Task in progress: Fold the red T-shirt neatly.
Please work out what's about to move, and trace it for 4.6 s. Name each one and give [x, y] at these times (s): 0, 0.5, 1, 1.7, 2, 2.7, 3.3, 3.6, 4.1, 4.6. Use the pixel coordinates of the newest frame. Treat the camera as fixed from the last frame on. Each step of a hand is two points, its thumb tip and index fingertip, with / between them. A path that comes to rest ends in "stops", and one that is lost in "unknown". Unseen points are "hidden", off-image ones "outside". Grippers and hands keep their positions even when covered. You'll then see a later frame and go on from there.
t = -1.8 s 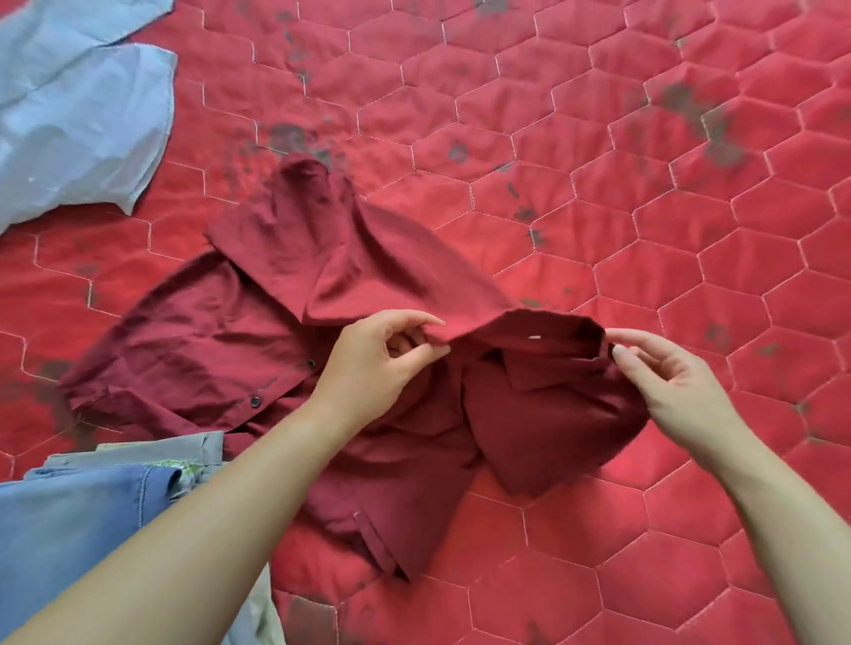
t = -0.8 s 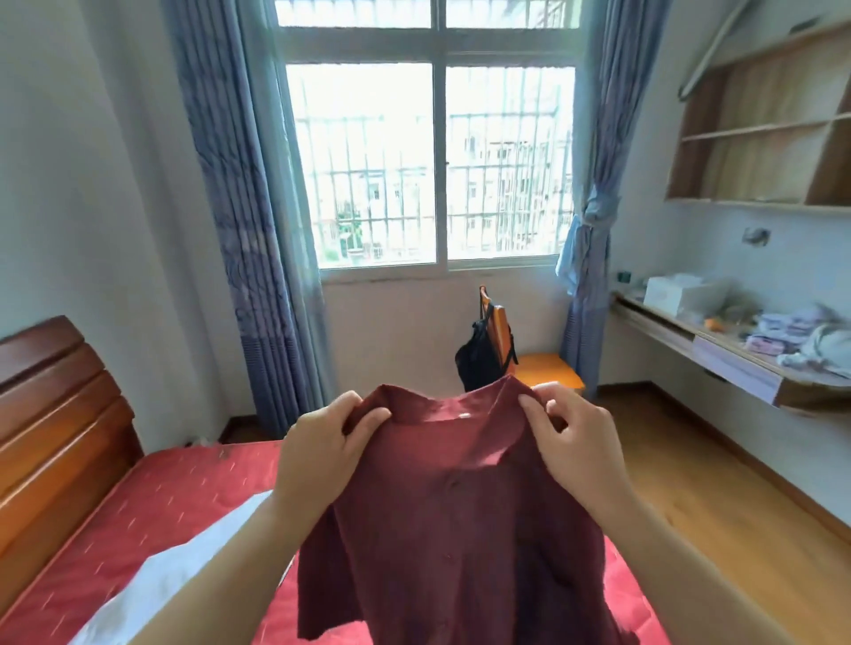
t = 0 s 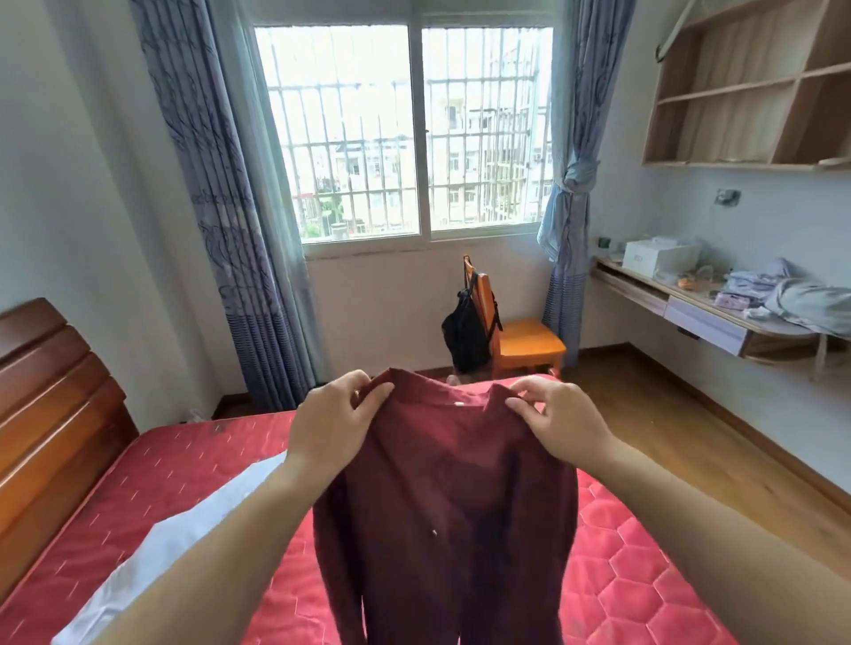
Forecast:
dark red short-sleeved shirt: [449, 525] [442, 533] [406, 465] [424, 519] [467, 538] [608, 563] outside outside [506, 607] outside
left hand: [389, 379]/[374, 397] [411, 356]/[432, 378] [406, 280]/[425, 292] [412, 383]/[407, 370] [431, 473]/[435, 490] [539, 595]/[527, 602] outside outside [435, 564]/[414, 548] outside/[425, 628]
right hand: [508, 400]/[508, 392] [421, 399]/[415, 386] [436, 286]/[464, 221] [431, 323]/[439, 291] [488, 359]/[494, 331] [657, 393]/[670, 367] outside [780, 574]/[794, 542] [501, 471]/[526, 448] outside/[488, 629]

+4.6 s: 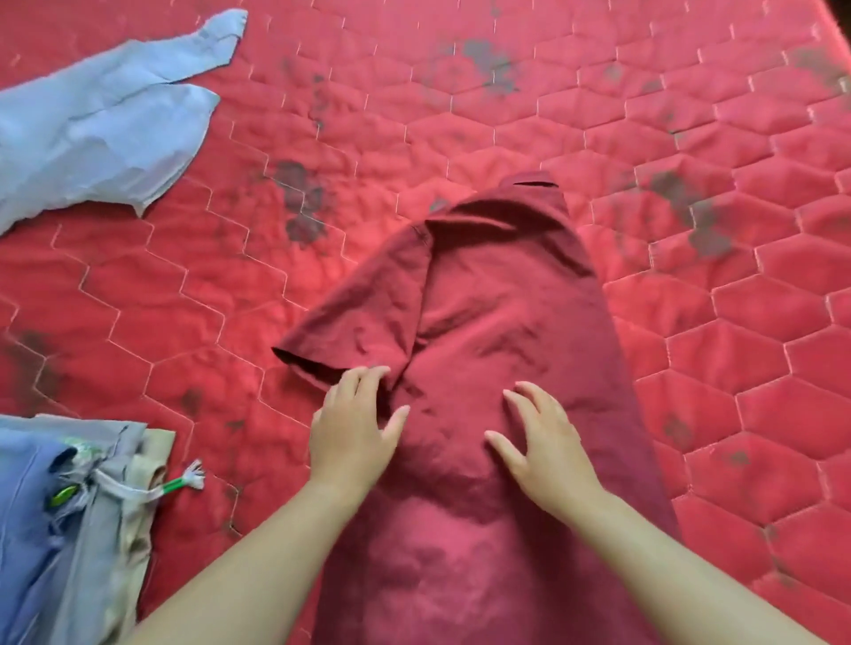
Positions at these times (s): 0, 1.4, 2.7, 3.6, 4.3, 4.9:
dark red short-sleeved shirt: [472, 412] [474, 360] [503, 483] [509, 556] [524, 605] outside
left hand: [406, 405]/[386, 366] [322, 329]/[309, 305] [452, 572]/[444, 503] outside/[329, 617] outside outside
right hand: [486, 432]/[505, 390] [467, 399]/[468, 386] outside/[678, 618] outside outside outside

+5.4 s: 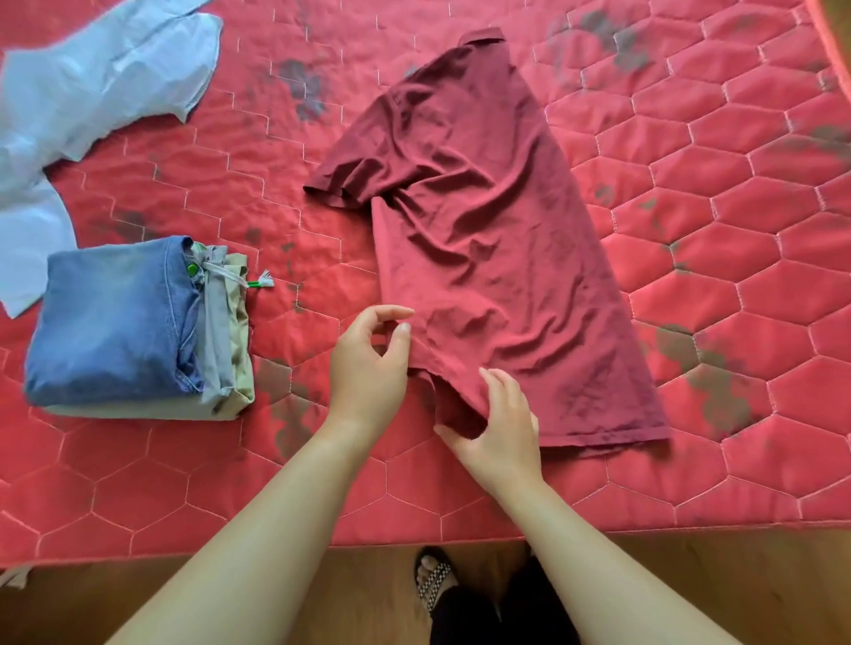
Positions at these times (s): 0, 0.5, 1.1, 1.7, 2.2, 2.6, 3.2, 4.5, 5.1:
dark red short-sleeved shirt: [492, 259] [523, 211] [519, 270] [501, 265] [500, 235] [487, 204] [480, 197] [494, 188] [496, 226]
left hand: [403, 322]/[416, 313] [470, 263]/[477, 251] [499, 389]/[462, 355] [469, 345]/[428, 307] [453, 223]/[432, 200] [456, 235]/[433, 208] [430, 157]/[421, 142] [434, 105]/[407, 84] [462, 215]/[456, 196]
right hand: [438, 425]/[478, 369] [732, 260]/[696, 226] [621, 411]/[623, 388] [548, 278]/[550, 262] [510, 169]/[527, 149] [512, 119]/[515, 108] [479, 157]/[476, 132] [538, 158]/[547, 129] [498, 197]/[490, 172]

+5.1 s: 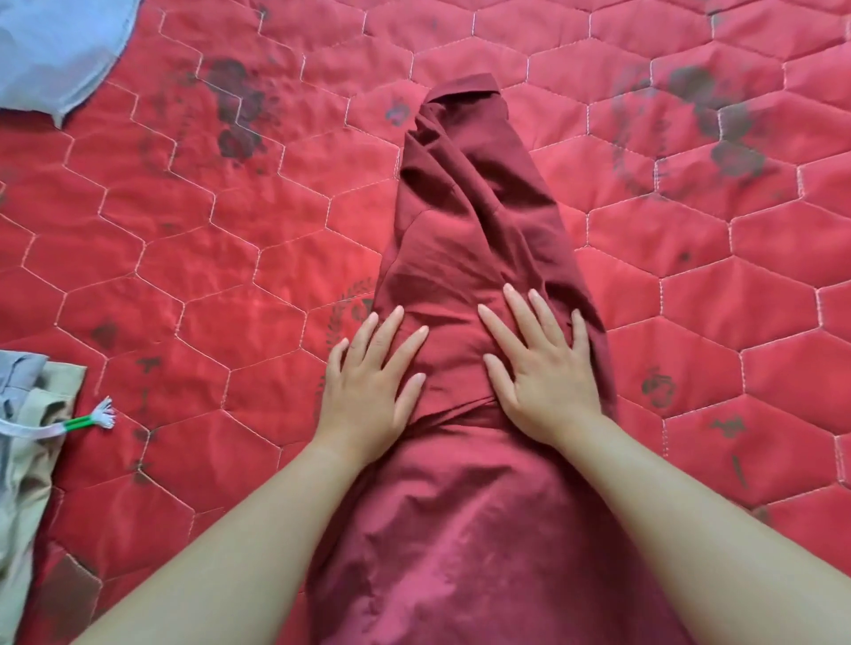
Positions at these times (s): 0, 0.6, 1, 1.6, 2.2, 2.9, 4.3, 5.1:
dark red short-sleeved shirt: [472, 399] [485, 491] [486, 512] [485, 305] [465, 277] [467, 366] [468, 334] [507, 429]
left hand: [420, 374]/[421, 331] [375, 635]/[358, 566] outside/[394, 623] [396, 273]/[367, 226] [420, 363]/[383, 310] [333, 235]/[321, 231] [436, 467]/[430, 416] [388, 598]/[407, 559]
right hand: [484, 351]/[480, 304] [620, 626]/[640, 554] outside/[646, 611] [638, 259]/[651, 224] [529, 348]/[558, 304] [614, 205]/[624, 179] [518, 458]/[513, 424] [612, 576]/[618, 561]

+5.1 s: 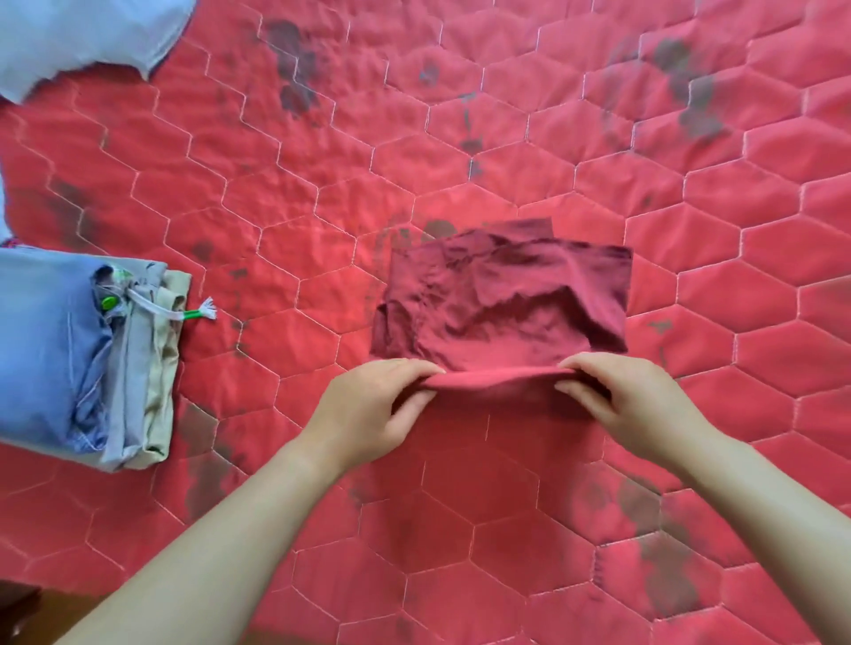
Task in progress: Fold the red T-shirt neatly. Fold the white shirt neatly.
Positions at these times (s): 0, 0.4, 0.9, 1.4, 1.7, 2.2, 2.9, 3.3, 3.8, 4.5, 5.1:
dark red short-sleeved shirt: [503, 313] [499, 309] [498, 324] [496, 350] [533, 341] stops
white long-sleeved shirt: [82, 36] [82, 36] [82, 36] [82, 36] [82, 36] [82, 36] [82, 36] [82, 36] [26, 40] [130, 110] [112, 97]
left hand: [429, 387]/[439, 372] [462, 270]/[452, 235] [477, 319]/[478, 281] [454, 356]/[447, 313] [424, 404]/[407, 349] [38, 361]/[50, 298] outside outside outside outside/[9, 191] [107, 151]/[121, 140]
right hand: [559, 387]/[564, 380] [531, 269]/[544, 235] [515, 315]/[520, 277] [532, 355]/[543, 314] [497, 414]/[514, 366] [141, 368]/[182, 294] outside outside outside [72, 165]/[70, 150] [154, 204]/[203, 176]

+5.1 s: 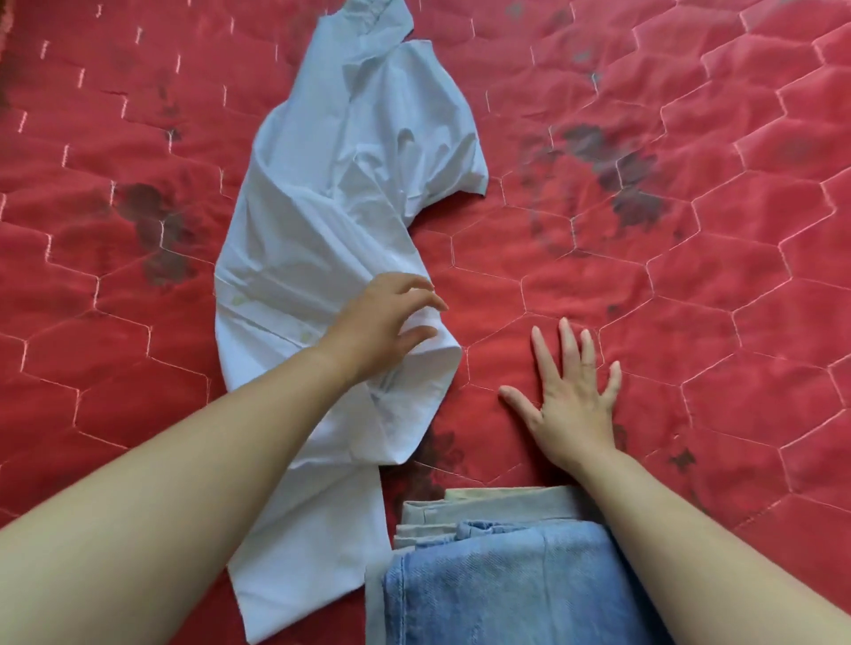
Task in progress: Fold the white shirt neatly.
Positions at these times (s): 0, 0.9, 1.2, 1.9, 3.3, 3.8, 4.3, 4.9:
white long-sleeved shirt: [339, 253] [477, 362] hidden hidden hidden hidden hidden hidden

